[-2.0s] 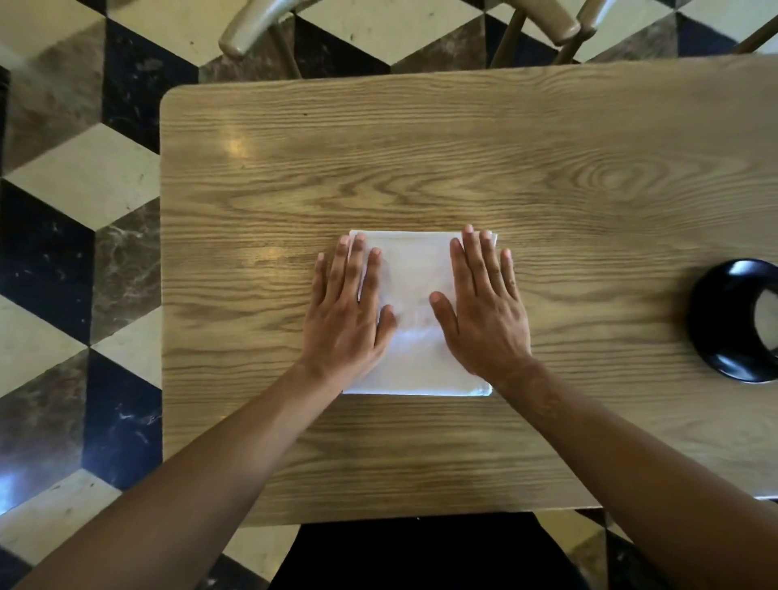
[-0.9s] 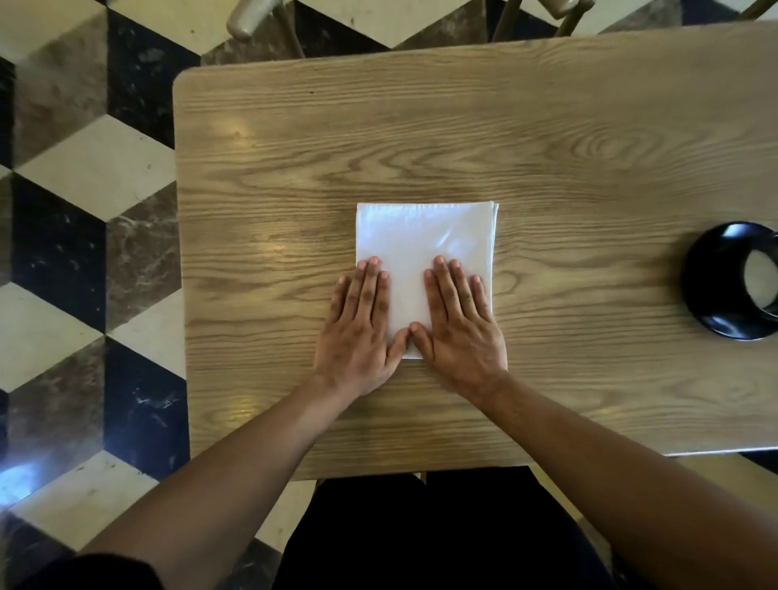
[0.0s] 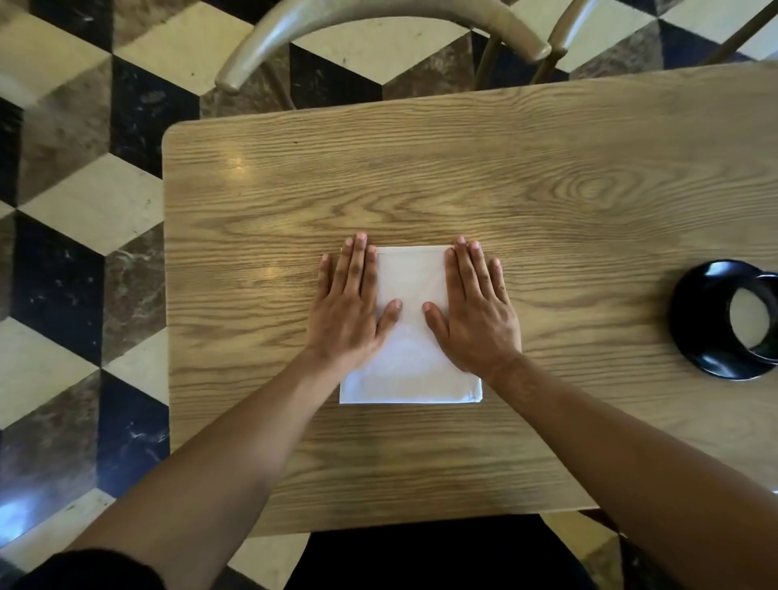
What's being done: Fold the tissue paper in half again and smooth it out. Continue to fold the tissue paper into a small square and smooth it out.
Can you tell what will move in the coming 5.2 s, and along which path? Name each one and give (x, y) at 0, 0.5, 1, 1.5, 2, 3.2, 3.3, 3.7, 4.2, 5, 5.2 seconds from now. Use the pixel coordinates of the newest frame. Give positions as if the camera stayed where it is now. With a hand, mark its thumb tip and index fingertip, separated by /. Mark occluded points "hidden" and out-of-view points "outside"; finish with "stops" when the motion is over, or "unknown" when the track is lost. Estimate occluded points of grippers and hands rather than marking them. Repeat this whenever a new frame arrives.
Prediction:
white folded tissue paper: (411, 325) (408, 324) (410, 322) (419, 353) (421, 349) (416, 337) (417, 338) (438, 338) (422, 336) (427, 332) (417, 332)
left hand: (392, 299)/(363, 249) (358, 406)/(351, 376) (342, 394)/(344, 382) (346, 402)/(352, 389) (339, 352)/(335, 351) (340, 332)/(335, 323) (348, 333)/(336, 311) (428, 339)/(418, 294) (404, 341)/(378, 287) (417, 343)/(400, 294) (392, 339)/(361, 291)
right hand: (431, 303)/(460, 250) (446, 399)/(448, 360) (470, 393)/(462, 372) (473, 408)/(474, 381) (481, 366)/(495, 370) (484, 322)/(496, 322) (479, 322)/(492, 309) (454, 333)/(468, 292) (452, 334)/(471, 288) stops

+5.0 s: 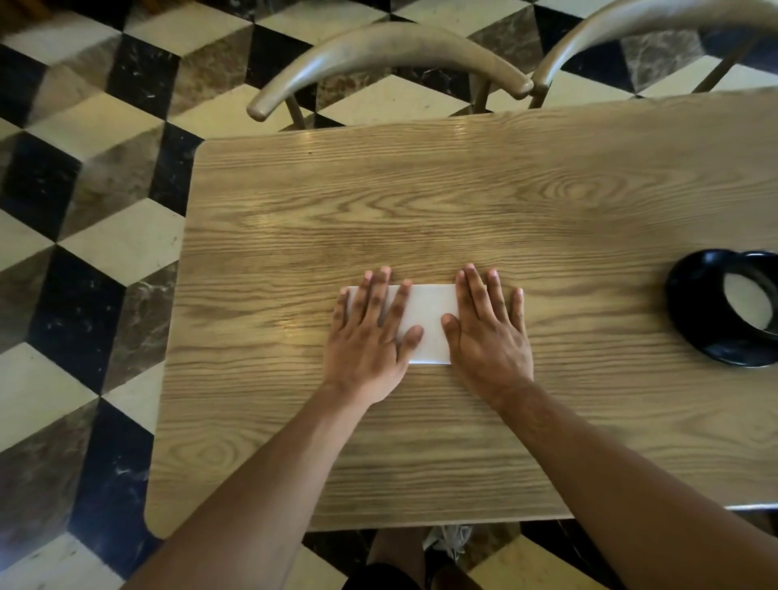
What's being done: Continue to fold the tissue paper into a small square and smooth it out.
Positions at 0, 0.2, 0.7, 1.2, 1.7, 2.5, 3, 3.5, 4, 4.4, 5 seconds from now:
white folded tissue paper: (425, 324) (415, 324) (390, 306) (409, 322) (417, 323) (406, 317) (470, 282) (453, 200) (448, 351) (449, 330) (448, 327)
left hand: (414, 326)/(398, 280) (389, 322)/(361, 278) (387, 319)/(365, 280) (396, 326)/(364, 278) (392, 332)/(362, 277) (429, 386)/(402, 345) (445, 296)/(443, 295) (422, 248)/(423, 232) (427, 413)/(427, 407) (417, 372)/(420, 360) (407, 308)/(405, 320)
right hand: (451, 316)/(466, 273) (449, 316)/(465, 275) (394, 313)/(417, 269) (434, 313)/(458, 272) (452, 318)/(478, 274) (432, 343)/(438, 342) (477, 314)/(482, 217) (511, 242)/(497, 219) (498, 430)/(485, 412) (483, 366)/(483, 346) (464, 296)/(479, 302)

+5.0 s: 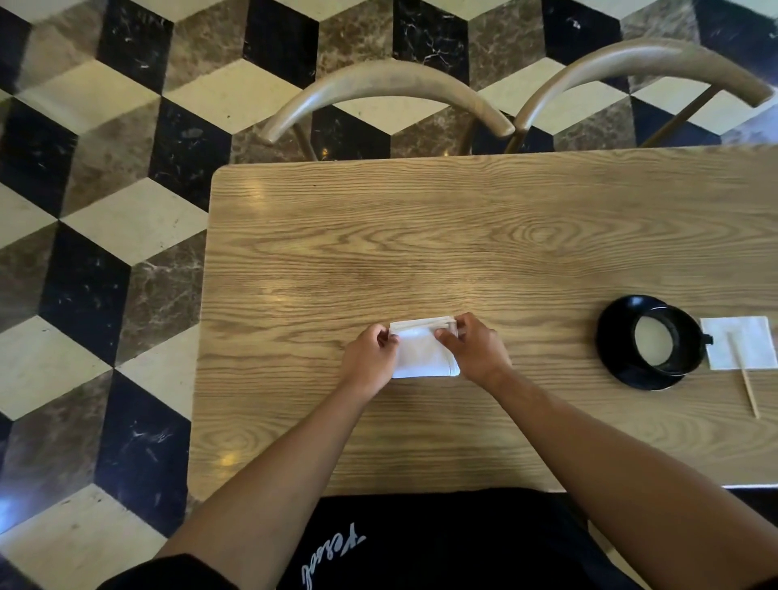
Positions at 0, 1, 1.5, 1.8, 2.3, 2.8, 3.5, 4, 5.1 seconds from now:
white folded tissue paper: (424, 349) (423, 344) (418, 343) (418, 342) (419, 343) (420, 343) (429, 343) (420, 345) (456, 342)
left hand: (393, 333)/(391, 341) (388, 335)/(374, 333) (412, 362)/(399, 317) (413, 362)/(400, 316) (412, 365)/(404, 312) (372, 379)/(357, 325) (360, 365)/(338, 317) stops
right hand: (438, 327)/(450, 330) (452, 327)/(468, 325) (428, 343)/(445, 305) (427, 343)/(446, 303) (397, 337)/(419, 300) (388, 331)/(404, 294) (405, 329)/(418, 290) (417, 317)/(425, 280) (388, 329)/(406, 285)

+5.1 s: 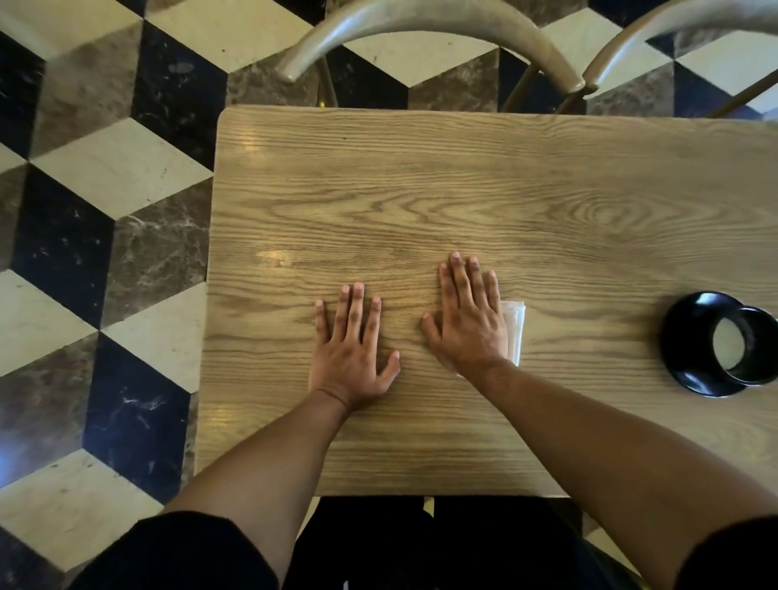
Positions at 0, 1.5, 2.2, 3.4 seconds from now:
white folded tissue paper: (506, 333) (505, 365) (567, 330) (619, 339)
left hand: (395, 352)/(370, 297) (479, 376)/(474, 365) (532, 353)/(534, 329) (584, 366)/(588, 315)
right hand: (426, 313)/(449, 264) (538, 377)/(532, 380) (604, 347)/(597, 340) (639, 358)/(642, 339)

